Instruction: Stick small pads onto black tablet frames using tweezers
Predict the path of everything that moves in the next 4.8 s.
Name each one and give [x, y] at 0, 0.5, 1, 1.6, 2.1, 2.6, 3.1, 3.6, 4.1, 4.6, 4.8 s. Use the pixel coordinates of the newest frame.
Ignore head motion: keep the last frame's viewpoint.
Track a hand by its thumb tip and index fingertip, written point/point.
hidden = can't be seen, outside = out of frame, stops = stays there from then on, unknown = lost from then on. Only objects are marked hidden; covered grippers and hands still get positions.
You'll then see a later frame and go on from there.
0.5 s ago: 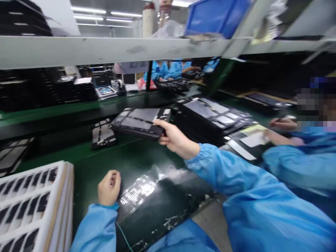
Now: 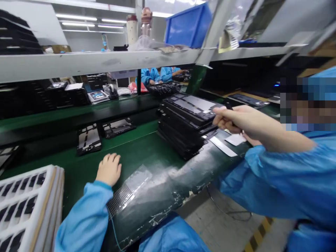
black tweezers: hidden hidden [179, 171] [140, 163] [129, 170] [131, 169] [149, 190] [129, 172] [133, 171] [147, 181] [134, 175]
black tablet frame: [119, 127] [116, 130] [136, 153] [150, 203] stops
left hand: [124, 163]/[120, 156] [106, 144]/[101, 142] [132, 154]/[129, 151] [126, 186]/[128, 188] [126, 189]/[127, 190] stops
right hand: [204, 109]/[213, 118] [123, 122]/[126, 122] [167, 160]/[173, 176] [135, 176]/[134, 171] [127, 182]/[127, 178] [131, 180]/[130, 178] [144, 201]/[140, 195] [125, 183]/[128, 180] [131, 183]/[132, 180] [142, 190]/[138, 186] [132, 187]/[132, 185]

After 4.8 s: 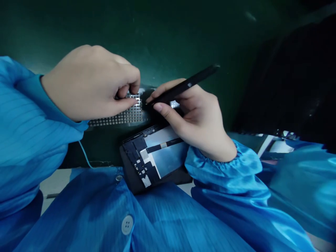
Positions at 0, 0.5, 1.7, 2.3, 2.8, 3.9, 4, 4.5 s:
black tweezers: [183, 86] [185, 86] [197, 78] [208, 140] [210, 140] [280, 116] [260, 115] [258, 119]
left hand: [130, 97]/[125, 94] [142, 92]/[126, 94] [143, 93]/[127, 94] [142, 96]/[126, 94] [142, 92]/[126, 95] [140, 93]/[126, 93] [139, 94]/[127, 92] [138, 96]/[129, 94]
right hand: [154, 110]/[154, 103] [153, 110]/[154, 99] [160, 89]/[167, 84] [169, 137]/[176, 131] [165, 134]/[168, 123] [225, 110]/[238, 103] [215, 115]/[225, 107] [202, 115]/[208, 105]

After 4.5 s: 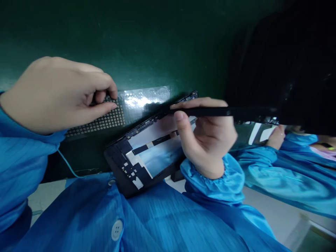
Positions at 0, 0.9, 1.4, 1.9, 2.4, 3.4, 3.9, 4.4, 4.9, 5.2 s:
black tweezers: [223, 111] [236, 90] [219, 110] [147, 80] [245, 109] [216, 176] [218, 177] [221, 179] [227, 183] [319, 205]
black tablet frame: [154, 143] [154, 143] [154, 143] [154, 143] [154, 143] [173, 142] outside outside stops
left hand: [114, 101]/[109, 98] [111, 105]/[108, 98] [116, 101]/[110, 98] [112, 104]/[106, 98] [137, 120]/[119, 108] [154, 164]/[160, 116] [127, 86]/[108, 21] [126, 108]/[121, 102] outside [154, 158]/[151, 138]
right hand: [176, 112]/[179, 103] [191, 95]/[193, 92] [182, 109]/[185, 103] [118, 109]/[123, 99] [208, 118]/[209, 113] [201, 176]/[201, 179] outside unknown

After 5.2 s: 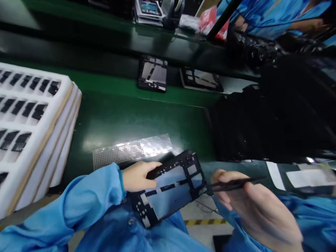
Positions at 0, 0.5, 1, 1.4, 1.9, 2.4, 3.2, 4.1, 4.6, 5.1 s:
black tweezers: [234, 184] [157, 137] [160, 138] [167, 177] [159, 141] [158, 139] [179, 166] [164, 142] [162, 140] [161, 141]
black tablet frame: [168, 188] [161, 181] stops
left hand: [165, 177]/[163, 166] [139, 149]/[140, 149] stops
right hand: [240, 179]/[220, 179] [146, 146]/[146, 143] [150, 150]/[151, 147] [152, 177]/[154, 174] [148, 148]/[150, 145] [148, 148]/[152, 146] [162, 168]/[163, 161] [153, 147]/[156, 144] [149, 149]/[154, 143] [147, 150]/[151, 145]

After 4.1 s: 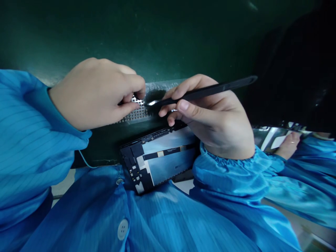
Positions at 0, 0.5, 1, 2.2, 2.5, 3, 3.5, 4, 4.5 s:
black tweezers: [204, 92] [196, 86] [186, 90] [248, 131] [184, 87] [210, 82] [248, 129] [182, 90] [232, 86]
right hand: [171, 104]/[175, 97] [157, 107]/[166, 94] [150, 109]/[158, 98] [200, 127]/[214, 118] [159, 108]/[159, 99] [182, 103]/[185, 97] [211, 122]/[221, 120] [156, 109]/[158, 102] [200, 105]/[198, 99]

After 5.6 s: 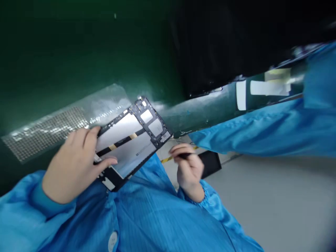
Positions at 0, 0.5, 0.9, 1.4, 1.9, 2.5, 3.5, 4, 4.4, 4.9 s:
black tweezers: [185, 155] hidden hidden hidden [205, 122] [67, 86] [64, 87] [62, 88] [102, 137] [87, 103]
black tablet frame: [130, 142] [62, 39] outside outside outside hidden hidden hidden hidden hidden
black tablet frame: hidden outside outside outside [117, 153] [88, 151] stops
left hand: [119, 163]/[105, 130] outside [23, 83]/[26, 80] outside [100, 152]/[108, 133] [74, 121]/[75, 121] [77, 121]/[80, 116] [77, 121]/[80, 115] [77, 122]/[79, 116] [75, 119]/[80, 116]

